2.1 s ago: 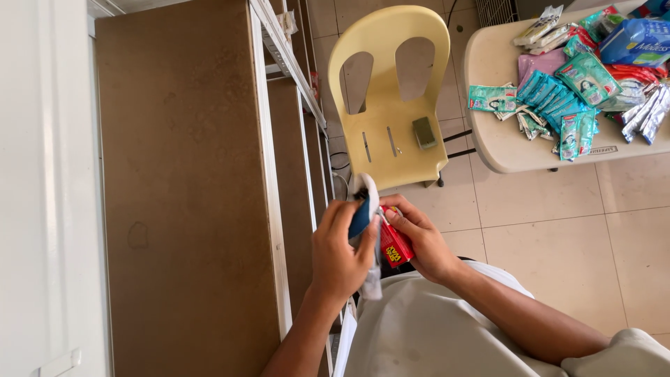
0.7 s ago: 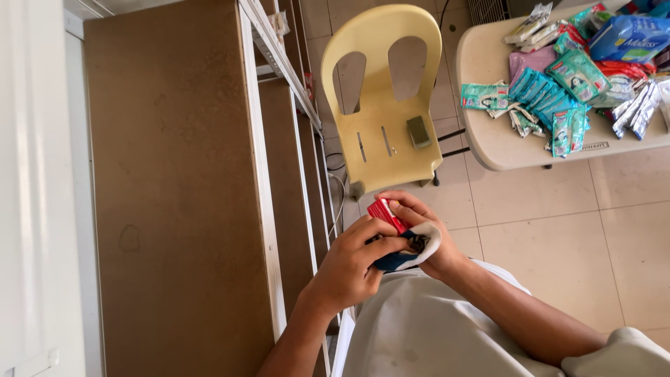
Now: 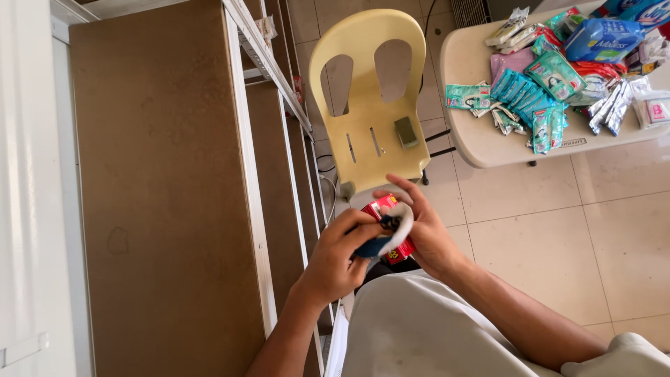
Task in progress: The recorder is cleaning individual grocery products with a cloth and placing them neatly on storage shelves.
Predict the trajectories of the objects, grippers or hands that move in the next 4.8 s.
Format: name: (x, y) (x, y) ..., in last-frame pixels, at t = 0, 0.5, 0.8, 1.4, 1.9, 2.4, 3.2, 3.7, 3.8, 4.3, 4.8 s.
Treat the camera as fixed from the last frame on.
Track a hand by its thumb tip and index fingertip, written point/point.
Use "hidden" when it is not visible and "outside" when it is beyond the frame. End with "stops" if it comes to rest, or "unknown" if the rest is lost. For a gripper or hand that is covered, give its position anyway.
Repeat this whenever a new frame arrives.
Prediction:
blue, white and striped cloth: (385, 232) (389, 223) (383, 212) (381, 211) (380, 212) (398, 202) (414, 220) (426, 240) (428, 234) (399, 207) (388, 212)
small red box: (389, 227) (416, 237) (415, 235) (408, 228) (410, 231) (410, 237) (409, 246) (420, 208) (418, 212) (416, 216) (419, 209)
left hand: (376, 239)/(390, 233) (392, 234)/(393, 221) (396, 220)/(388, 207) (390, 226)/(385, 206) (388, 216)/(383, 203) (397, 219)/(401, 204) (393, 228)/(418, 222) (393, 247)/(422, 239) (398, 245)/(426, 233) (396, 231)/(401, 211) (396, 225)/(390, 213)
right hand: (381, 211)/(388, 177) (423, 241)/(418, 194) (427, 219)/(409, 193) (423, 197)/(389, 192) (430, 200)/(396, 189) (430, 202)/(401, 210) (418, 206)/(385, 207) (446, 189)/(407, 183) (443, 190)/(405, 188) (435, 192)/(406, 188) (446, 196)/(427, 191)

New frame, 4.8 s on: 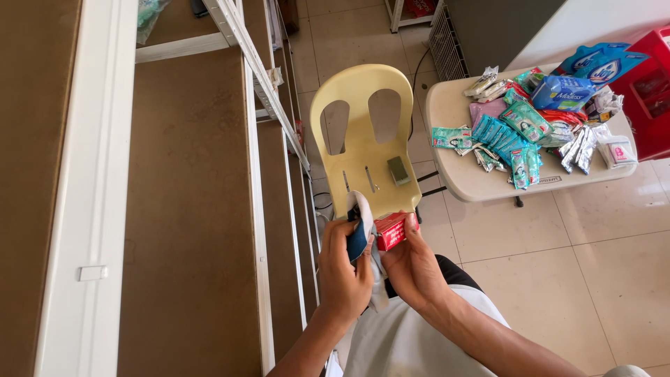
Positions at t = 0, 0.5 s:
blue, white and striped cloth: (361, 228) (368, 257)
left hand: (369, 241)/(362, 229) (373, 258)/(368, 245)
right hand: (414, 217)/(398, 214) (407, 222)/(381, 211)

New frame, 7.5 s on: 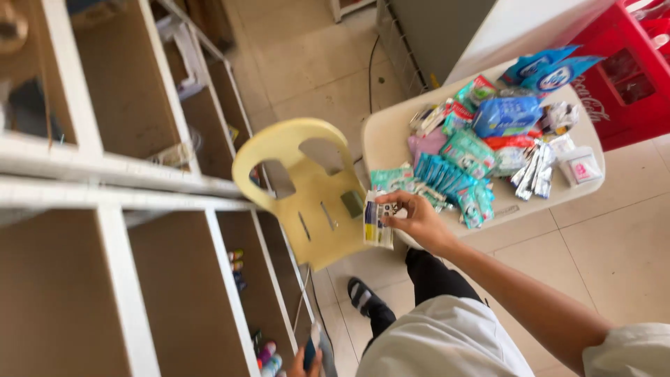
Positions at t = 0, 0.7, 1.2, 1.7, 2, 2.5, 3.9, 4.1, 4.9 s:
blue, white and striped cloth: (312, 347) outside outside outside outside outside outside outside outside
white Speed detergent bar packet: (381, 219) (309, 374) outside outside outside outside outside outside outside
left hand: (320, 352)/(315, 344) outside outside outside outside outside outside outside outside
right hand: (385, 222)/(378, 205) outside/(296, 358) outside/(279, 361) outside/(270, 361) outside/(267, 350) (294, 357)/(274, 340) (291, 357)/(262, 364) (287, 357)/(260, 364) (282, 343)/(267, 366)

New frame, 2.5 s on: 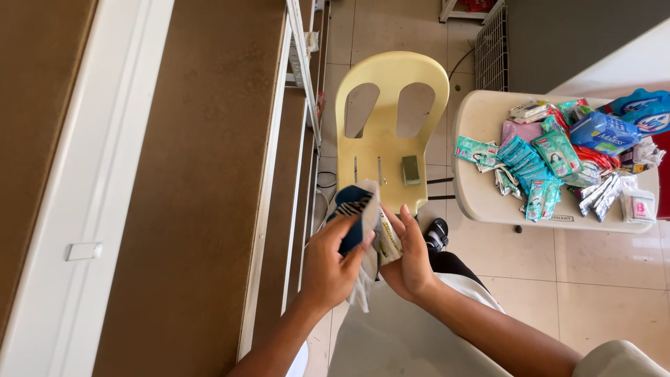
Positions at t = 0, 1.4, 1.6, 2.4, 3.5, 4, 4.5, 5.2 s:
blue, white and striped cloth: (358, 222) (357, 206) (374, 220) (364, 218) (364, 213) (369, 211) (369, 210) (377, 217)
left hand: (372, 234)/(372, 225) (360, 234)/(365, 218) (364, 260)/(383, 236) (336, 243)/(364, 234) (354, 242)/(374, 227) (372, 237)/(377, 221) (369, 235)/(378, 222) (369, 255)/(386, 229)
right hand: (407, 208)/(374, 201) (406, 206)/(365, 210) (403, 205)/(367, 207) (397, 197)/(370, 212) (390, 203)/(370, 210) (399, 207)/(373, 200) (404, 204)/(373, 196) (393, 214)/(364, 201)

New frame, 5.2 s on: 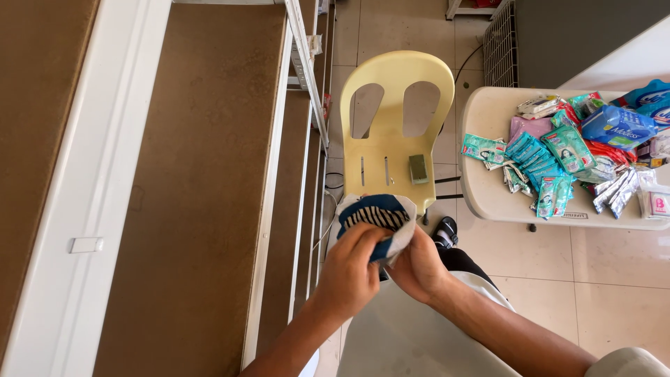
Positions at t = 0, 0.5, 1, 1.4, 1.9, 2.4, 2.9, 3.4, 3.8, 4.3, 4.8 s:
blue, white and striped cloth: (377, 223) (372, 225) (353, 207) (377, 226) (349, 204) (331, 208) (342, 209) (351, 220) (372, 223) (363, 209) (374, 217)
white Speed detergent bar packet: hidden hidden (387, 239) (361, 204) (384, 241) (384, 231) (383, 245) (380, 249) (392, 262) (389, 255) (394, 259)
left hand: (371, 260)/(386, 235) (370, 266)/(381, 235) (355, 237)/(362, 218) (379, 253)/(393, 241) (349, 222)/(355, 213) (329, 214)/(330, 207) (347, 224)/(352, 221) (357, 231)/(356, 226) (383, 253)/(383, 242) (369, 240)/(372, 223) (365, 242)/(377, 236)
right hand: (394, 220)/(365, 208) (398, 215)/(366, 212) (406, 207)/(374, 200) (406, 203)/(369, 204) (382, 234)/(370, 201) (378, 253)/(381, 219) (405, 219)/(371, 214) (384, 238)/(365, 229) (387, 228)/(374, 233) (386, 223)/(376, 227) (388, 231)/(379, 234)

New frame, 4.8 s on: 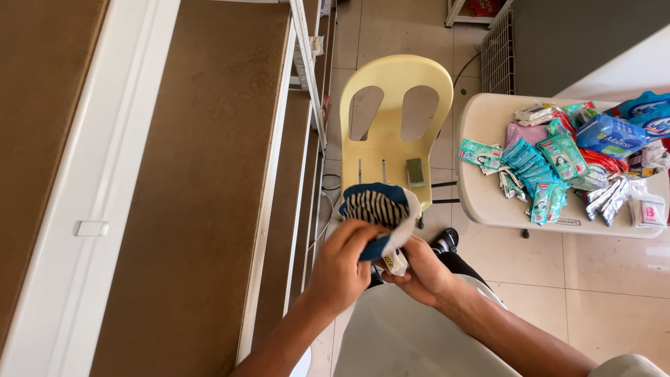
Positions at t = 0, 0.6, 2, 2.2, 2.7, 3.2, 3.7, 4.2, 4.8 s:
blue, white and striped cloth: (379, 215) (379, 216) (328, 215) (352, 225) (360, 207) (356, 207) (372, 213) (384, 224) (366, 219)
white Speed detergent bar packet: (395, 259) (396, 259) (405, 211) (404, 217) (390, 233) (388, 224) (390, 250) (392, 237) (394, 222)
left hand: (369, 239)/(381, 234) (366, 250)/(379, 232) (338, 227)/(335, 215) (350, 232)/(347, 225) (370, 233)/(367, 218) (366, 229)/(362, 218) (373, 240)/(380, 230) (373, 260)/(390, 242) (380, 238)/(372, 230)
right hand: (390, 231)/(381, 233) (388, 229)/(375, 233) (410, 222)/(400, 194) (400, 233)/(397, 216) (402, 216)/(377, 219) (412, 213)/(393, 211) (412, 208)/(378, 225) (421, 204)/(380, 209) (423, 206)/(385, 200)

